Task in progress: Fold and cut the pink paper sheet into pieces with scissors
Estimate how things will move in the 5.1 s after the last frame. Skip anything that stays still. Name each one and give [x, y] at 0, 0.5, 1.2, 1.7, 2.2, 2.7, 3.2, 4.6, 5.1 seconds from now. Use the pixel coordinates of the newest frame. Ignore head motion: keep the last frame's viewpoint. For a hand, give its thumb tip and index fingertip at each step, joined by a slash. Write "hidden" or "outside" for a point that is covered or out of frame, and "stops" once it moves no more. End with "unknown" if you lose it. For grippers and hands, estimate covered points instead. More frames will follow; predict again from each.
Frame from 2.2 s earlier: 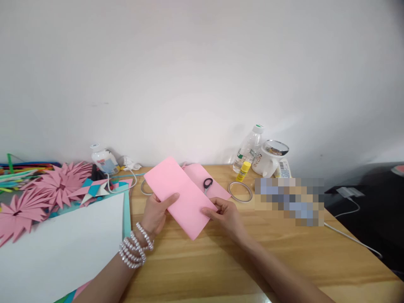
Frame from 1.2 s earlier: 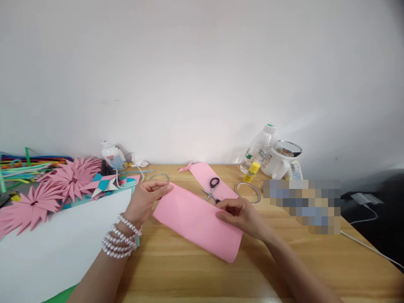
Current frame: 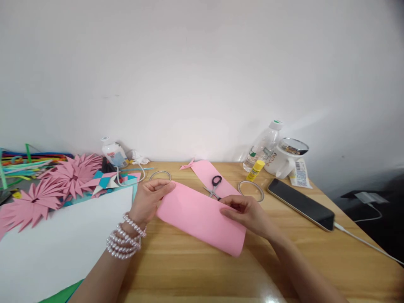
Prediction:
pink paper sheet: [201, 218] [198, 200] [198, 196] [199, 197] [197, 195] [203, 206] [203, 232] stops
left hand: [177, 185]/[174, 184] [168, 178]/[163, 176] [165, 177]/[161, 175] [166, 178]/[162, 176] [166, 178]/[163, 176] [163, 210]/[165, 217] [155, 246]/[170, 247] [165, 257]/[171, 253] [176, 251]/[177, 243]
right hand: [222, 210]/[218, 212] [230, 194]/[231, 197] [234, 190]/[235, 195] [235, 190]/[235, 192] [234, 189]/[234, 186] [248, 219]/[248, 221] [253, 259]/[242, 263] [259, 271]/[240, 267] [252, 265]/[238, 253]

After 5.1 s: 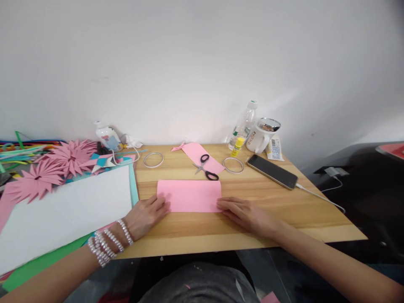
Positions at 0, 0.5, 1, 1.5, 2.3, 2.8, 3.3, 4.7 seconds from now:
left hand: [167, 210]/[168, 205] [161, 210]/[171, 206] [162, 210]/[171, 205] [161, 209]/[176, 204] [167, 213]/[184, 208] [171, 211]/[184, 209] [179, 202]/[181, 201] [182, 198]/[185, 187]
right hand: [227, 213]/[217, 207] [227, 215]/[217, 210] [228, 215]/[218, 211] [227, 217]/[216, 213] [213, 206]/[210, 206] [195, 199]/[196, 199] [191, 203]/[181, 194] [195, 206]/[185, 191]

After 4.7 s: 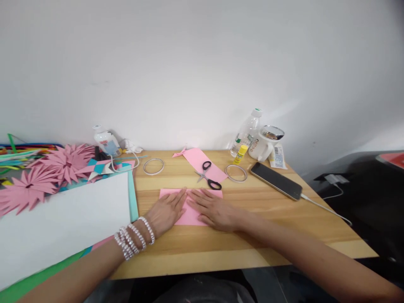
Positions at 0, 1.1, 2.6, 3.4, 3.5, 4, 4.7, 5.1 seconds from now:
pink paper sheet: [191, 207] [194, 207] [195, 209] [193, 208] [193, 208] [193, 206] [194, 160] [205, 176]
left hand: [184, 209]/[187, 196] [179, 206]/[172, 188] [190, 209]/[192, 193] [175, 204]/[174, 189] [175, 204]/[174, 189] [173, 205]/[171, 189] [188, 180]/[186, 169] [188, 182]/[186, 178]
right hand: [199, 218]/[187, 202] [219, 221]/[213, 194] [200, 200]/[192, 192] [219, 201]/[210, 199] [226, 203]/[216, 197] [223, 200]/[219, 194] [205, 181]/[203, 175] [213, 169]/[217, 163]

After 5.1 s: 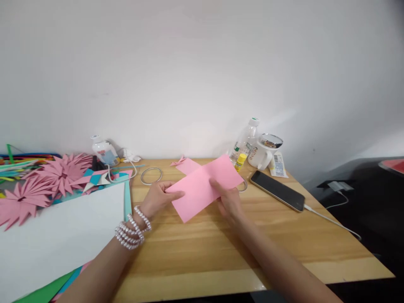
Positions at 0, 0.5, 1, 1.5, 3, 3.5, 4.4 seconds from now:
pink paper sheet: [204, 187] [203, 184] [186, 174] [165, 167] [176, 176] [182, 186] [176, 173]
black-handled scissors: [210, 187] [210, 187] [210, 187] [205, 183] [208, 173] [212, 176] hidden
left hand: [185, 194]/[184, 189] [177, 185]/[177, 186] [162, 176]/[159, 175] [146, 173]/[142, 167] [151, 171]/[151, 171] [168, 186]/[165, 180] [177, 186]/[173, 185]
right hand: [212, 179]/[216, 173] [218, 178]/[221, 173] [233, 170]/[224, 173] [215, 189]/[206, 186] [201, 176]/[209, 175] [205, 174]/[213, 167] unknown

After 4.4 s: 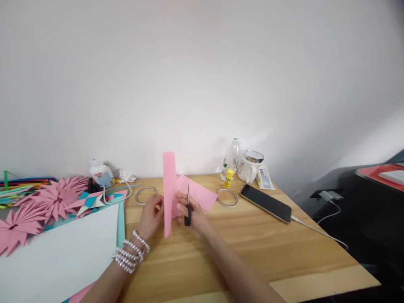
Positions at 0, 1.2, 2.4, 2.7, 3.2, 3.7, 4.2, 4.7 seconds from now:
pink paper sheet: [170, 192] [165, 175] [162, 182] [160, 183] [159, 182] [160, 184] stops
left hand: [171, 204]/[168, 204] [158, 186]/[160, 185] [169, 195]/[172, 197] [169, 198]/[172, 202] stops

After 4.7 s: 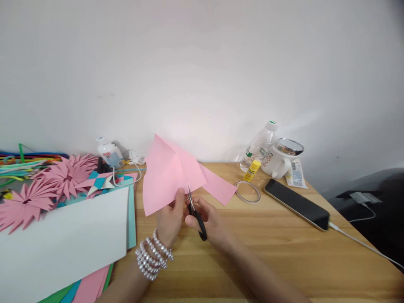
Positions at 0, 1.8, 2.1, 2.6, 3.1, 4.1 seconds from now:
left hand: [184, 189]/[184, 191] [175, 186]/[172, 181] [177, 187]/[176, 186] [179, 186]/[177, 185] [177, 187]/[177, 188] [178, 187]/[175, 185]

